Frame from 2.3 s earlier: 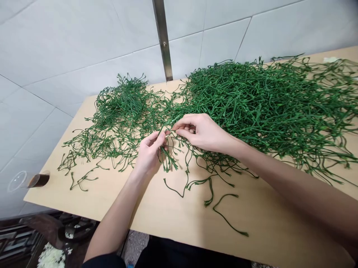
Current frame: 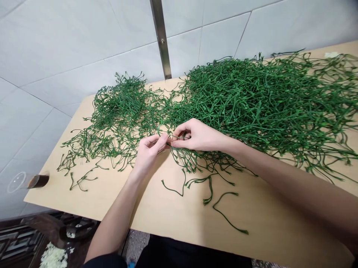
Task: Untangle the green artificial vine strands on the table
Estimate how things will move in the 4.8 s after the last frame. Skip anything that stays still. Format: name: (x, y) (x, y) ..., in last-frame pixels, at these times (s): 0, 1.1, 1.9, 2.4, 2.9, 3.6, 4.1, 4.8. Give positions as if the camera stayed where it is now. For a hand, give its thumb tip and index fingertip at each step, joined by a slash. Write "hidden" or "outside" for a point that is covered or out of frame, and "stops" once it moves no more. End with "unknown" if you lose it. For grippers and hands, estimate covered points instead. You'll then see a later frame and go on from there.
branched green artificial vine sprig: (176, 152) (170, 163) (171, 160) (167, 158) (177, 156) (177, 144) (180, 152) (178, 146)
left hand: (167, 135)/(169, 142) (170, 134)/(165, 150) (178, 144)/(165, 146) (176, 143)/(164, 157) unknown
right hand: (172, 145)/(174, 147) (169, 155)/(163, 149) (172, 148)/(175, 151) (173, 147)/(192, 151) (162, 153)/(184, 148) (168, 163)/(185, 147) (172, 172)/(187, 145) (165, 158)/(192, 139)

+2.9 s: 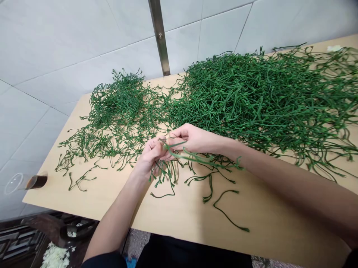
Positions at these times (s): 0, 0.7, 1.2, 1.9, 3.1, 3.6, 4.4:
branched green artificial vine sprig: (176, 155) (176, 143) (180, 150) (177, 144) (169, 146) (162, 155) (151, 156)
right hand: (161, 152)/(183, 146) (168, 162)/(184, 146) (172, 171)/(187, 143) (164, 157)/(192, 137) (165, 137)/(191, 129) (173, 133)/(184, 139) (168, 164)/(172, 161)

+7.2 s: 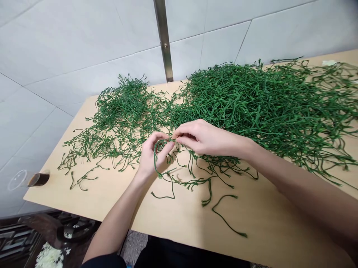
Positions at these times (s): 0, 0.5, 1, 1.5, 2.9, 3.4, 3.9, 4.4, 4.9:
branched green artificial vine sprig: (165, 160) (165, 161) (165, 160) (153, 167) (156, 167) (160, 162) (165, 160) (170, 158) (172, 157)
left hand: (175, 142)/(169, 139) (177, 144)/(176, 145) (175, 141)/(175, 145) (168, 161)/(159, 164) (148, 136)/(168, 123) (167, 136)/(164, 137) (174, 140)/(169, 136) (172, 143)/(170, 140) (176, 144)/(171, 141)
right hand: (178, 139)/(176, 146) (178, 139)/(175, 143) (179, 140)/(178, 146) (166, 155)/(184, 164) (164, 153)/(168, 153) (171, 143)/(174, 147) (173, 137)/(176, 141) (174, 138)/(177, 142) (177, 139)/(176, 143)

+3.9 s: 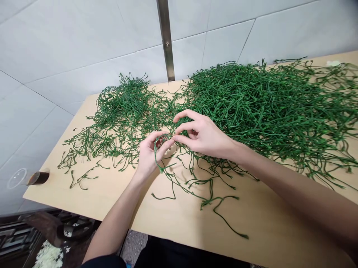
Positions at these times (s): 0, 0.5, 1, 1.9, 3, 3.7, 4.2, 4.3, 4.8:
branched green artificial vine sprig: (167, 160) (171, 158) (173, 158) (161, 163) (161, 162) (162, 163) (175, 150) (176, 150) (179, 152)
left hand: (175, 140)/(171, 136) (173, 143)/(171, 140) (178, 144)/(172, 141) (181, 174)/(160, 165) (162, 139)/(176, 126) (173, 140)/(167, 138) (165, 138)/(169, 133) (166, 137)/(169, 133) (172, 138)/(171, 140)
right hand: (175, 137)/(177, 141) (176, 138)/(178, 142) (179, 139)/(177, 143) (173, 174)/(183, 167) (169, 145)/(168, 144) (171, 149)/(169, 145) (177, 134)/(175, 136) (177, 135)/(174, 137) (174, 143)/(173, 140)

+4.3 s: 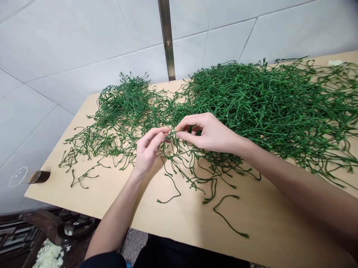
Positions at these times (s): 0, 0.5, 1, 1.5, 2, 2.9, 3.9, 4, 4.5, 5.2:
branched green artificial vine sprig: (176, 149) (180, 151) (180, 152) (183, 151) (180, 150) (181, 152) (175, 159) (176, 158) (174, 156) (179, 157)
left hand: (167, 136)/(170, 132) (172, 137)/(171, 139) (186, 146)/(181, 142) (181, 142)/(176, 138) (174, 138)/(172, 142) (182, 147)/(180, 145) (185, 174)/(151, 162) (185, 168)/(152, 162) (159, 129)/(164, 144) (174, 138)/(171, 138)
right hand: (178, 134)/(175, 136) (175, 142)/(174, 139) (177, 142)/(172, 139) (178, 139)/(173, 140) (179, 135)/(174, 140) (183, 138)/(176, 145) (173, 188)/(194, 150) (171, 183)/(195, 146) (170, 143)/(171, 122) (171, 150)/(176, 146)

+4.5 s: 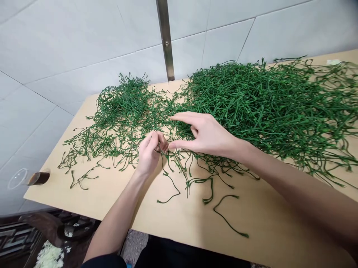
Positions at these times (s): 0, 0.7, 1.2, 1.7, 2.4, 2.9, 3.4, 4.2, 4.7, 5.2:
branched green artificial vine sprig: (173, 156) (179, 158) (180, 159) (182, 160) (187, 157) (195, 161) (187, 150) (179, 154) hidden hidden
single green vine strand: (177, 194) (177, 194) (177, 194) (177, 194) (177, 194) (177, 194) (177, 194) (177, 194) (163, 205) (170, 164)
left hand: (158, 130)/(163, 145) (174, 139)/(170, 139) (173, 138)/(170, 141) (177, 141)/(175, 144) (178, 143)/(171, 151) (175, 140)/(166, 156) (156, 129)/(158, 141) (154, 128)/(158, 135) (203, 212)/(213, 179) (169, 158)/(173, 129)
right hand: (169, 144)/(170, 123) (171, 151)/(176, 147) (175, 148)/(179, 148) (178, 145)/(182, 146) (181, 146)/(185, 155) (169, 156)/(184, 153) (173, 129)/(178, 140) (178, 157)/(171, 160) unknown

